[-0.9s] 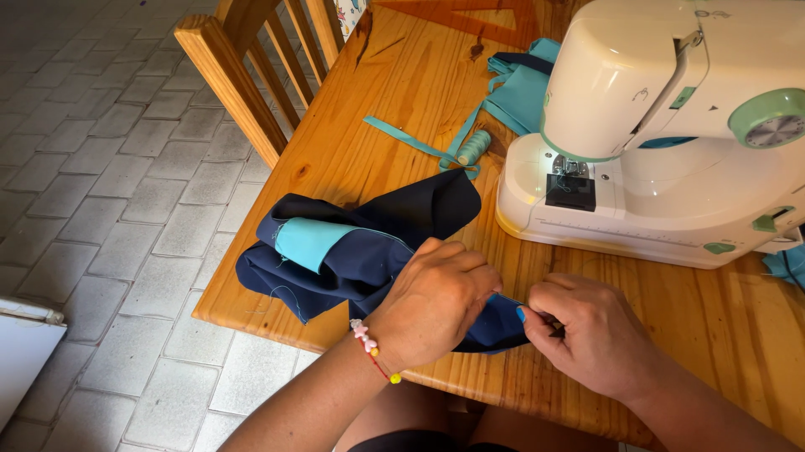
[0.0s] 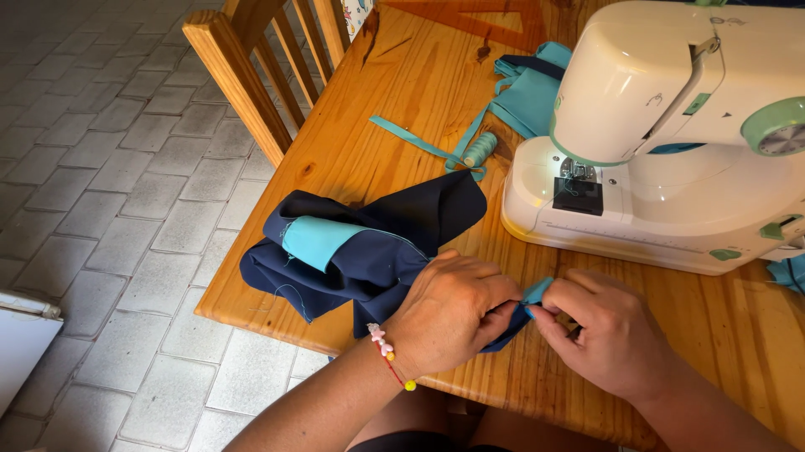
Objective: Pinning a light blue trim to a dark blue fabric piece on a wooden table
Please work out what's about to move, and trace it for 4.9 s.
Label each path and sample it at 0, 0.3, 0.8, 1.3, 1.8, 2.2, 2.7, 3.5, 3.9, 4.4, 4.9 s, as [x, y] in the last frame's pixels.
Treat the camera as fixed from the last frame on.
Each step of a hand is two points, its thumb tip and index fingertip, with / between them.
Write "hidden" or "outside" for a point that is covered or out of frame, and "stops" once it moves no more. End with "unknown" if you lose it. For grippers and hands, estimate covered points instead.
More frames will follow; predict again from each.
dark blue fabric with light blue trim: [371, 266] [371, 263] [376, 263] [379, 264] [384, 264] [387, 264] [408, 284] [384, 276] [402, 282] [407, 282] [412, 285]
left hand: [507, 304]/[514, 303] [510, 300]/[503, 306] [512, 301]/[527, 300] [507, 304]/[511, 303] [500, 303]/[512, 304] [460, 268]/[461, 275] [326, 225]/[358, 209] [464, 287]/[446, 290] [443, 264]/[430, 270] [383, 235]/[381, 244] [377, 238]/[371, 245]
right hand: [536, 306]/[556, 320] [535, 307]/[559, 324] [540, 299]/[572, 323] [520, 321]/[568, 324] [538, 314]/[570, 333] [548, 313]/[581, 335] [555, 307]/[591, 327] [552, 311]/[584, 328] [553, 313]/[585, 330] [550, 312]/[584, 330] [553, 307]/[593, 326]

